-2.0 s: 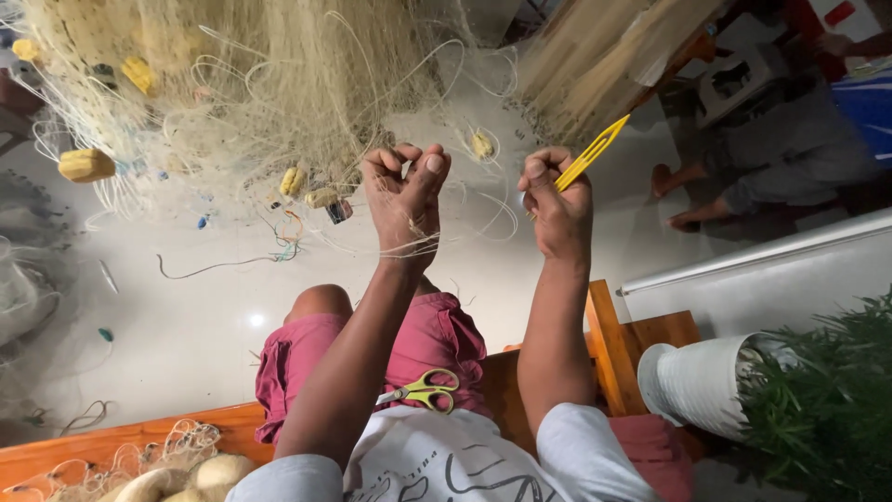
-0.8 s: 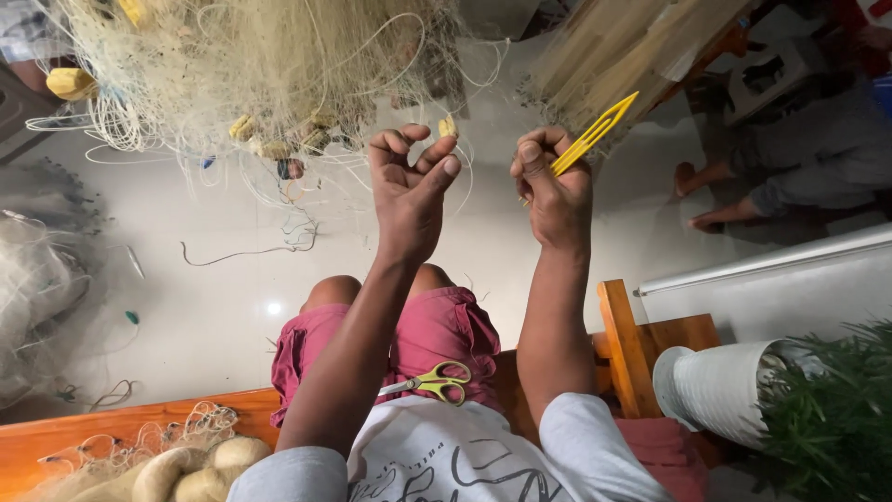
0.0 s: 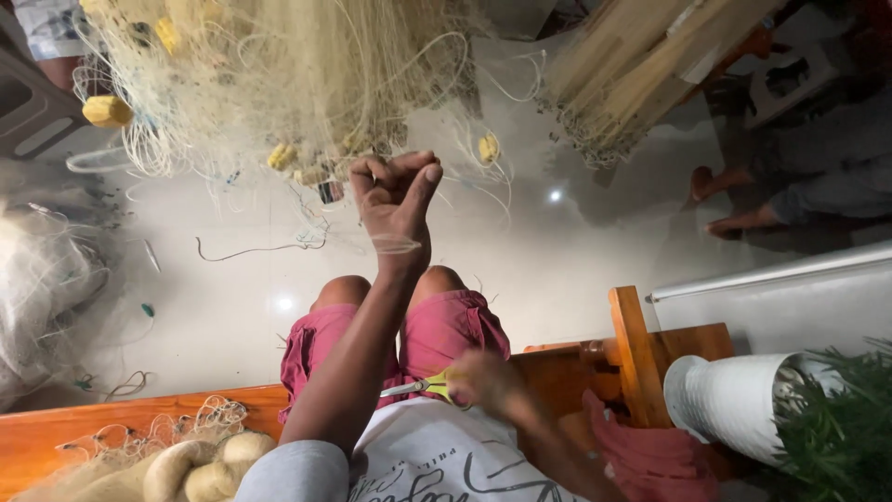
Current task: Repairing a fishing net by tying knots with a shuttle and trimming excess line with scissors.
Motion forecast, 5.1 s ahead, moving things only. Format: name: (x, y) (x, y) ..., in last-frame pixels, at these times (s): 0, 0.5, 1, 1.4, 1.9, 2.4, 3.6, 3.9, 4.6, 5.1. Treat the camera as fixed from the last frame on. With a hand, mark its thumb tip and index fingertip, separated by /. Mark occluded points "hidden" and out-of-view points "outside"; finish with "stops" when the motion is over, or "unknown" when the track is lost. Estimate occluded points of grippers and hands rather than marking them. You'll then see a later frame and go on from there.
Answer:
yellow netting shuttle: (498, 269) (445, 364) (530, 328) (524, 276) (512, 273) (511, 269) (484, 180) (492, 174) (497, 229) (531, 246)
green-handled scissors: (428, 385) (436, 378) (496, 328) (437, 266) (412, 265) (410, 266) (463, 173) (469, 173) (473, 221) (504, 217)
pale fishing net with floats: (307, 91) (295, 100) (283, 106) (274, 109) (279, 123) (263, 123) (272, 115) (281, 111) (284, 114) (263, 113)
left hand: (431, 172)/(388, 179) (448, 178)/(405, 177) (413, 174)/(391, 181) (394, 185)/(380, 191) (382, 196)/(369, 203) (377, 201)/(362, 208) (367, 205)/(359, 207) (383, 215)/(373, 218) (367, 211)/(354, 209) (343, 213)/(341, 204)
right hand: (453, 384)/(462, 395) (462, 389)/(453, 352) (508, 351)/(501, 314) (481, 304)/(454, 262) (470, 300)/(441, 265) (470, 299)/(441, 263) (417, 196)/(442, 168) (415, 191)/(447, 168) (419, 226)/(455, 208) (472, 238)/(497, 201)

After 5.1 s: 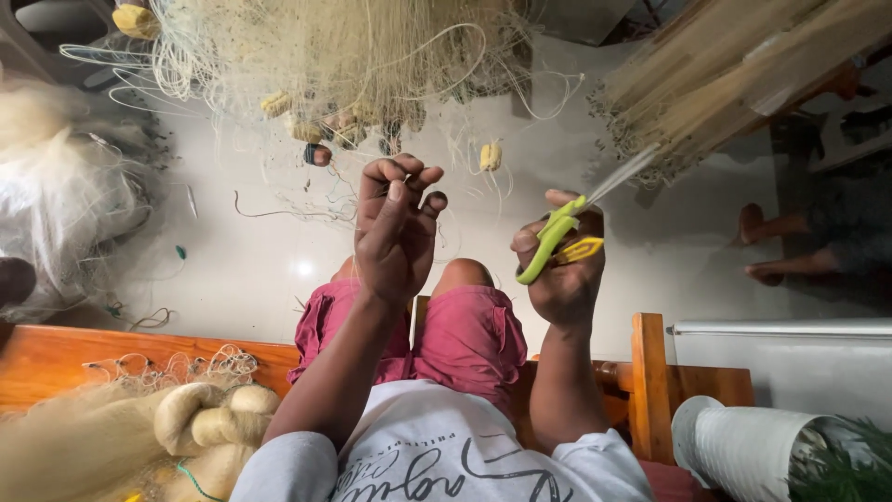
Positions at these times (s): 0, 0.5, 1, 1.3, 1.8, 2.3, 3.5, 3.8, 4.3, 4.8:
yellow netting shuttle: (577, 250) (528, 256) (553, 257) (598, 239) (567, 169) (555, 171) (512, 208) (543, 229) (559, 221) (521, 201)
green-handled scissors: (574, 211) (499, 245) (522, 234) (565, 203) (542, 152) (535, 154) (498, 198) (522, 218) (539, 212) (502, 190)
pale fishing net with floats: (334, 72) (323, 75) (335, 87) (350, 81) (370, 76) (366, 70) (344, 104) (351, 107) (354, 96) (341, 82)
left hand: (395, 185)/(393, 176) (353, 189)/(381, 168) (386, 205)/(406, 195) (417, 210)/(427, 199) (450, 203)/(462, 196) (422, 209)/(430, 191) (389, 252)/(398, 249) (395, 250)/(406, 250) (413, 224)/(423, 227) (347, 212)/(359, 212)
right hand: (517, 232)/(550, 198) (473, 285)/(474, 225) (527, 275)/(512, 218) (523, 250)/(537, 190) (485, 187)/(517, 154) (472, 187)/(505, 157) (431, 231)/(460, 205) (455, 246)/(485, 222) (467, 228)/(500, 210) (428, 210)/(465, 193)

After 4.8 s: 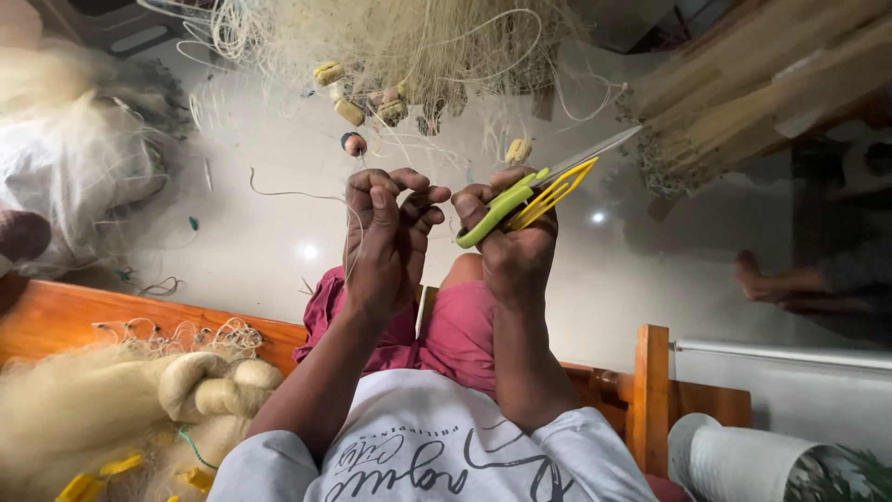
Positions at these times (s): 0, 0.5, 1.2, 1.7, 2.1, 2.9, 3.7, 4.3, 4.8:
yellow netting shuttle: (552, 195) (519, 186) (510, 187) (561, 193) (563, 193) (524, 202) (533, 206) (532, 144) (556, 139)
green-handled scissors: (534, 183) (503, 174) (496, 179) (545, 182) (549, 178) (507, 187) (513, 196) (494, 146) (532, 127)
pale fishing net with floats: (383, 59) (364, 57) (366, 79) (382, 72) (396, 59) (362, 34) (364, 48) (368, 23) (369, 17)
left hand: (376, 191)/(387, 192) (353, 197)/(365, 193) (358, 211)/(369, 206) (415, 206)/(425, 198) (416, 184)/(423, 189) (401, 154)/(417, 159) (414, 176)/(428, 183) (432, 175)/(440, 186) (404, 170)/(414, 172)
right hand: (457, 197)/(495, 183) (429, 203)/(464, 182) (424, 215)/(456, 187) (464, 205)/(503, 184) (479, 199)/(513, 178) (498, 195)/(515, 160) (501, 202)/(517, 175) (448, 169)/(477, 132) (467, 157)/(500, 134)

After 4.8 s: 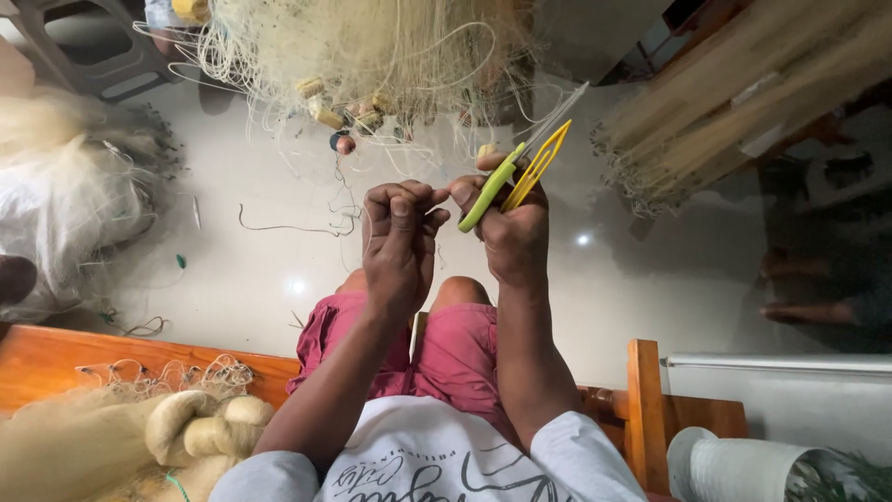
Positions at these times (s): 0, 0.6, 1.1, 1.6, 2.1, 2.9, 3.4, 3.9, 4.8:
yellow netting shuttle: (535, 167) (552, 207) (569, 226) (591, 225) (542, 251) (509, 260) (496, 259) (482, 259) (488, 266)
green-handled scissors: (513, 158) (531, 200) (546, 213) (568, 209) (531, 248) (493, 251) (479, 248) (464, 247) (472, 252)
pale fishing net with floats: (362, 67) (346, 114) (331, 117) (353, 110) (378, 100) (382, 91) (377, 86) (386, 97) (396, 95)
left hand: (397, 200)/(406, 201) (402, 234)/(415, 240) (453, 259)/(406, 250) (470, 252)/(425, 239) (469, 248)/(426, 237) (453, 249)/(408, 249) (432, 252)/(382, 249) (413, 259)/(360, 252) (428, 266)/(377, 253)
right hand: (455, 186)/(484, 165) (469, 229)/(495, 210) (481, 241)/(508, 218) (504, 237)/(528, 214) (516, 251)/(537, 224) (480, 256)/(492, 220) (473, 256)/(473, 226) (455, 254)/(456, 226) (480, 265)/(462, 228)

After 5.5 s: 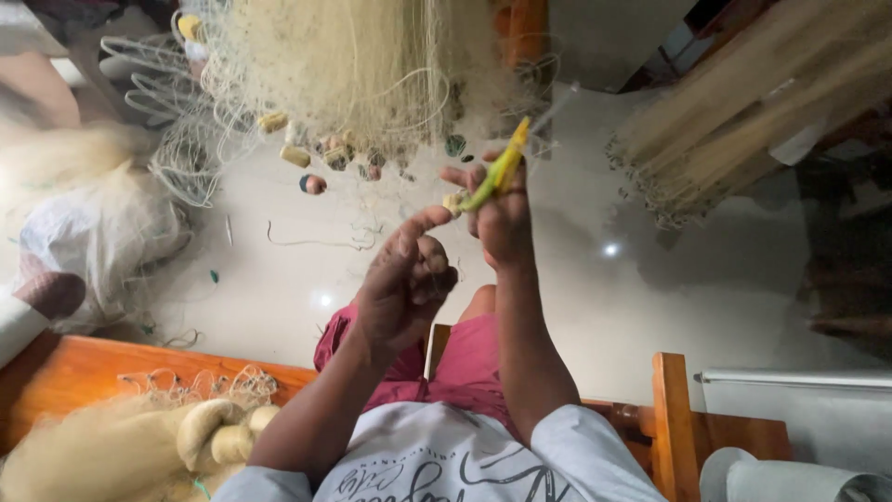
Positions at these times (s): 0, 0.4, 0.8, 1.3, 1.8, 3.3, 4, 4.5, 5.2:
yellow netting shuttle: (510, 156) (604, 88) outside (833, 147) (808, 154) (520, 352) (625, 194) (660, 127) (715, 141)
green-handled scissors: (496, 170) (578, 98) (861, 85) (799, 148) (793, 150) (509, 351) (463, 400) stops
pale fishing net with floats: (355, 84) (338, 78) (353, 66) (372, 85) (381, 85) (349, 60) (360, 85) (397, 96) (392, 107)
left hand: (409, 238)/(438, 213) (381, 200)/(400, 178) (417, 137)/(438, 126) (425, 170)/(437, 173) (425, 168)/(435, 179) (389, 189)/(369, 197) (421, 224)/(391, 218) (537, 248)/(485, 211) (502, 215)/(463, 197)
right hand: (479, 168)/(488, 159) (514, 104)/(551, 85) (768, 80)/(824, 62) (719, 150)/(770, 128) (705, 158)/(750, 138) (509, 354)/(480, 324) (616, 215)/(571, 219) (680, 122)/(612, 117) (775, 82)/(745, 105)

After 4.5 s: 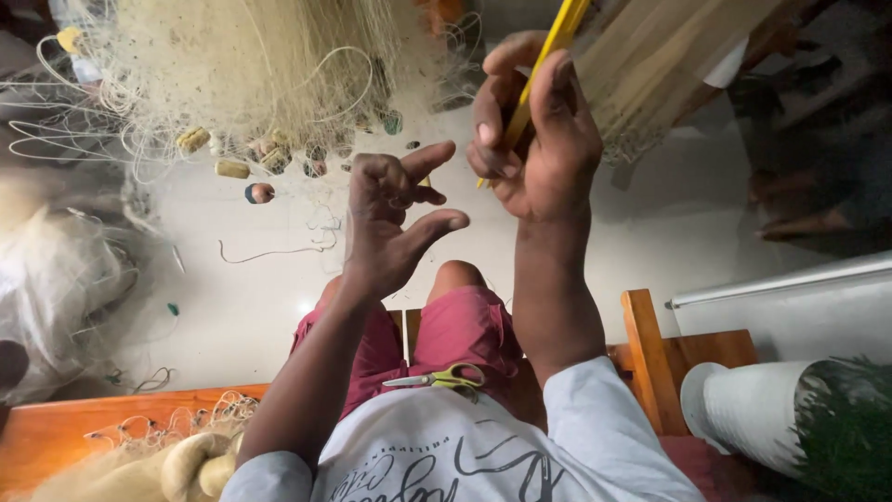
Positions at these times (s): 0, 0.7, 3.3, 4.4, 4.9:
yellow netting shuttle: (541, 70) (603, 76) hidden (434, 161) (434, 158)
pale fishing net with floats: (272, 84) (272, 96) (266, 130) (244, 134) (249, 138)
left hand: (462, 218)/(400, 190) (420, 192)/(377, 180) (378, 206)/(332, 202) (376, 203)/(348, 212) (373, 197)/(342, 205)
right hand: (557, 60)/(492, 67) (641, 2)/(626, 32) unknown

